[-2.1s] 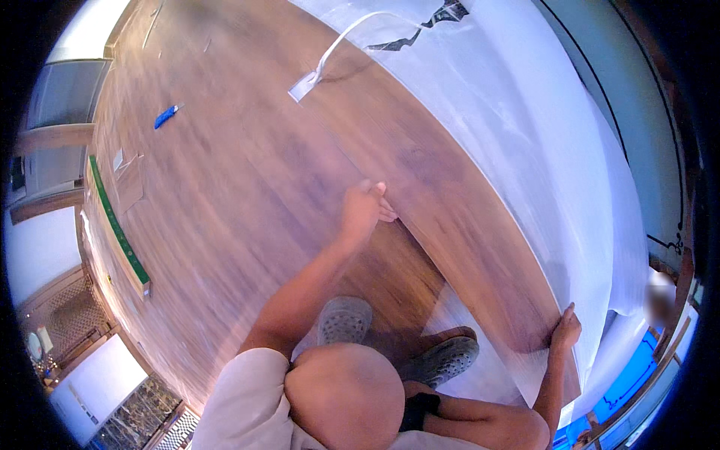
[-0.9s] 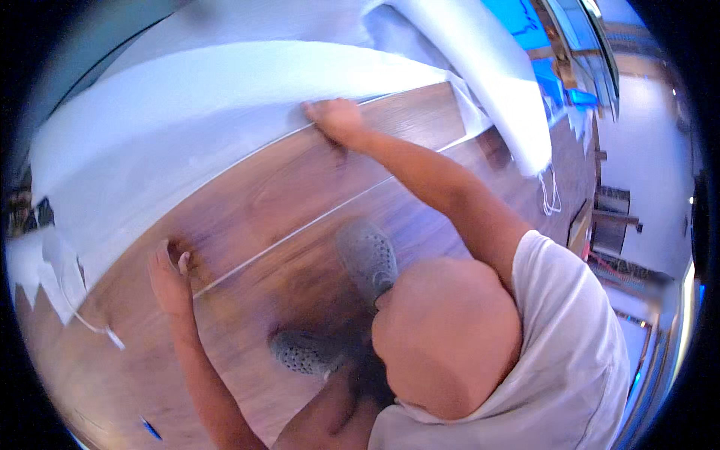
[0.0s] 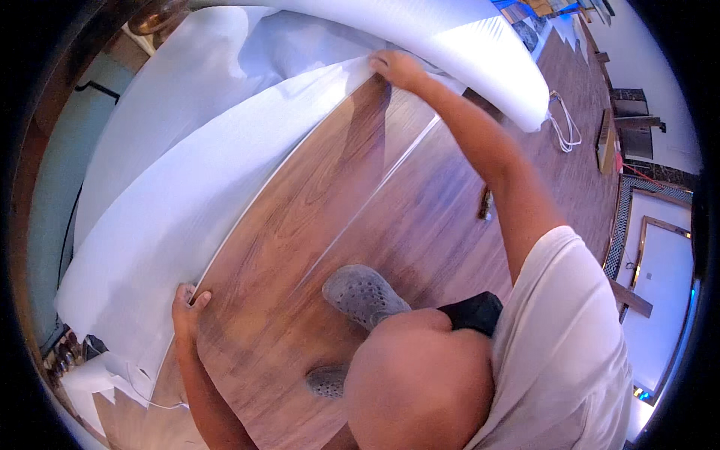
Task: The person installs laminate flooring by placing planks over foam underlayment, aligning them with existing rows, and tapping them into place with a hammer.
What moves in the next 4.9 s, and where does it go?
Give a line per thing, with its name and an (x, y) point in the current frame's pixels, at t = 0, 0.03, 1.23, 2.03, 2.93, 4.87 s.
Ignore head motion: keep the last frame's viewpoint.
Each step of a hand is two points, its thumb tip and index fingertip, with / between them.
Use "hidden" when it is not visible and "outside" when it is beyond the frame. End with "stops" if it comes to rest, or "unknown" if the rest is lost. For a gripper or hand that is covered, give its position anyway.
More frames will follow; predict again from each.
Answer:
wood-grain laminate plank: (281, 231) (282, 229) (286, 238) (301, 229) (246, 291) (211, 331)
left hand: (208, 295)/(196, 294) (208, 295)/(197, 295) (204, 297)/(193, 302) (207, 292)/(198, 299) (188, 322)/(182, 330) (218, 361)/(218, 375)
right hand: (373, 63)/(370, 59) (373, 61)/(370, 56) (398, 65)/(395, 50) (376, 62)/(381, 45) (325, 115)/(347, 94) unknown

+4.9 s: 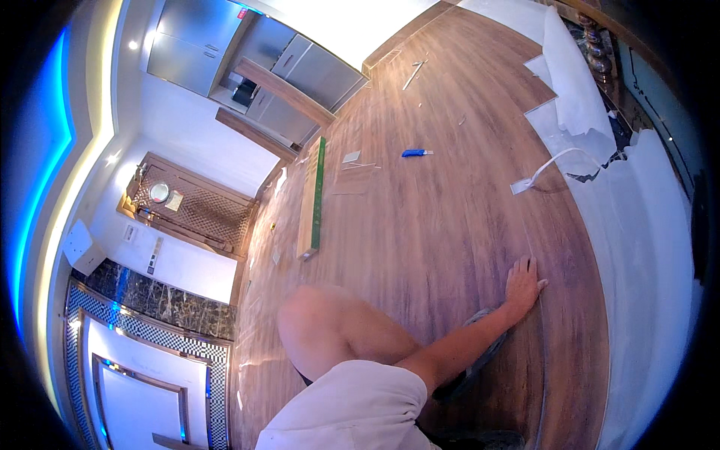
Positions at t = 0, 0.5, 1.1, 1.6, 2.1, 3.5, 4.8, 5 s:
wood-grain laminate plank: (568, 304) (572, 305) (585, 319) (575, 253) (479, 56) (374, 5) (414, 32) (443, 37)
left hand: (542, 281)/(530, 262) (544, 281)/(532, 260) (536, 291)/(534, 295) (486, 207)/(502, 214) (256, 22)/(275, 20) (232, 8)/(238, 9) outside outside

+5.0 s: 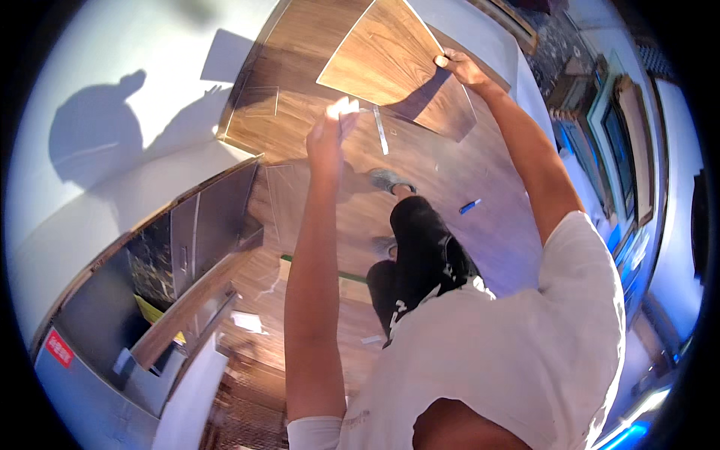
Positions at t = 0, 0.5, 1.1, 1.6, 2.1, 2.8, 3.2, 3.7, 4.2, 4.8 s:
wood-grain laminate plank: (411, 79) (416, 43) (388, 47) (388, 47) (388, 47) (388, 47) (388, 47) (388, 47) hidden hidden
wood-grain laminate plank: (193, 306) (193, 306) (193, 306) (172, 285) (174, 294) (192, 304) (200, 286) (275, 302) (483, 319) (517, 258)
left hand: (326, 113)/(340, 110) (349, 302)/(353, 303) (257, 328)/(257, 325) (137, 360)/(137, 353) (154, 372)/(154, 363) (172, 379)/(171, 375) (179, 353)/(175, 347) (290, 422)/(278, 402) (495, 446)/(510, 429) (584, 287)/(578, 261)
right hand: (431, 59)/(428, 56) (428, 27)/(427, 25) (379, 199)/(380, 197) (375, 251)/(377, 247) (387, 237)/(390, 236) (389, 212)/(394, 217) (406, 302)/(410, 302) (408, 340)/(407, 335) (486, 343)/(495, 336) (555, 308)/(551, 305)

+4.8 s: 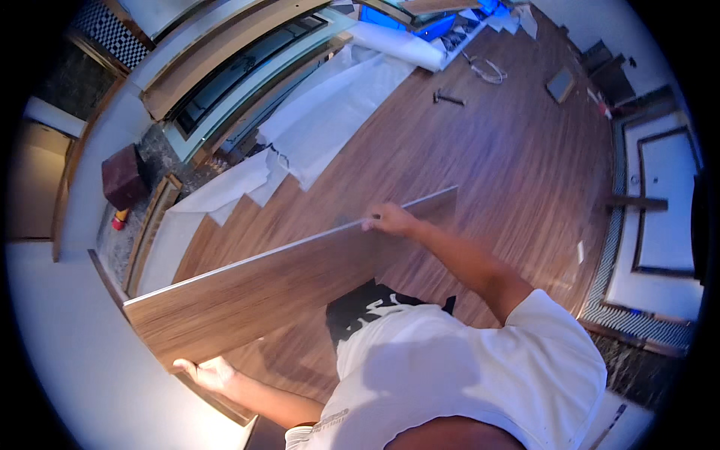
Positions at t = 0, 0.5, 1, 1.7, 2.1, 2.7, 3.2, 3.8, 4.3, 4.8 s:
wood-grain laminate plank: (298, 287) (340, 147) (350, 149) (333, 146) (330, 147) stops
left hand: (175, 362)/(177, 344) (194, 243)/(203, 245) (300, 216)/(307, 222) (321, 181)/(325, 183) (316, 181)/(321, 182) stops
right hand: (365, 227)/(374, 221) (360, 93)/(367, 91) (347, 106)/(356, 103) (350, 103)/(356, 95) (349, 104)/(356, 96) (349, 105)/(356, 97) (348, 106)/(355, 97) (349, 103)/(357, 95) (347, 108)/(355, 101) (347, 110)/(355, 103)

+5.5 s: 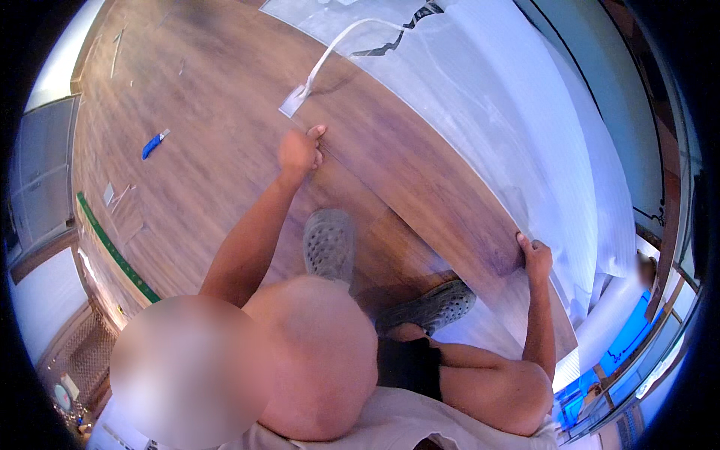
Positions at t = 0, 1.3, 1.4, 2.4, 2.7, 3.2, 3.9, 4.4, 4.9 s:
wood-grain laminate plank: (428, 180) (438, 197) (443, 199) (459, 225) (439, 211) (444, 208) (450, 211) (445, 205) (445, 197)
claw hammer: hidden (497, 376) (497, 376) (501, 346) (492, 349) (481, 354) (539, 179) (414, 71) (416, 79)
left hand: (323, 127)/(315, 150) (395, 155)/(397, 128) (404, 158)/(414, 133) (404, 151)/(418, 132) (408, 163)/(431, 136) (410, 166)/(439, 141) (417, 164)/(445, 141) (436, 158)/(445, 145) (436, 161)/(446, 144)
right hand: (518, 234)/(528, 256) (502, 250)/(519, 243) (501, 250)/(519, 242) (493, 345)/(494, 346) (449, 376)/(449, 377) (458, 377)/(459, 378) (544, 182)/(552, 170) (447, 83)/(448, 72) (446, 94)/(450, 82)

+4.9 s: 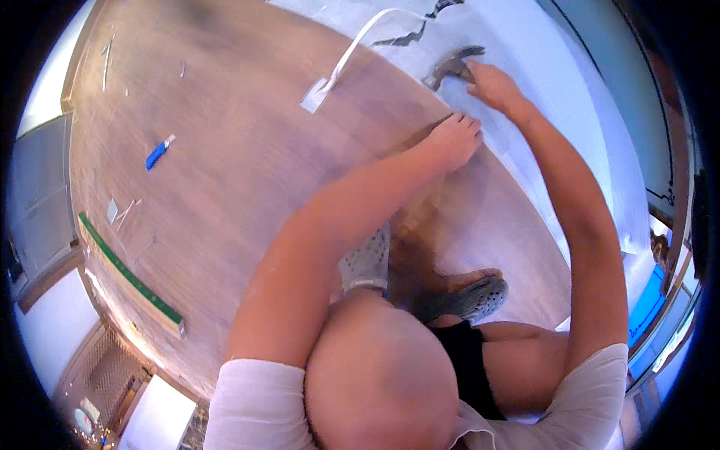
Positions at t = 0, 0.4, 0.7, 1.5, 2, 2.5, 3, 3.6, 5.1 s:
wood-grain laminate plank: (467, 186) (519, 236) (519, 236) (519, 236) (519, 236) (519, 236) (519, 236) (519, 236) hidden
claw hammer: (467, 74) (567, 180) (547, 293) (562, 346) (562, 346) (562, 346) (562, 346) (562, 346) hidden
left hand: (466, 152)/(475, 134) (459, 175)/(478, 133) (449, 164)/(470, 125) (440, 153)/(459, 118) (429, 142)/(447, 116) (407, 110)/(419, 99) (553, 203)/(541, 164) (637, 359)/(638, 341) unknown
right hand: (473, 85)/(475, 73) (540, 183)/(546, 175) (517, 283)/(522, 288) (552, 257)/(565, 257) (524, 284)/(534, 289) (496, 308)/(501, 307) (587, 368)/(585, 362) (575, 403)/(572, 401) unknown

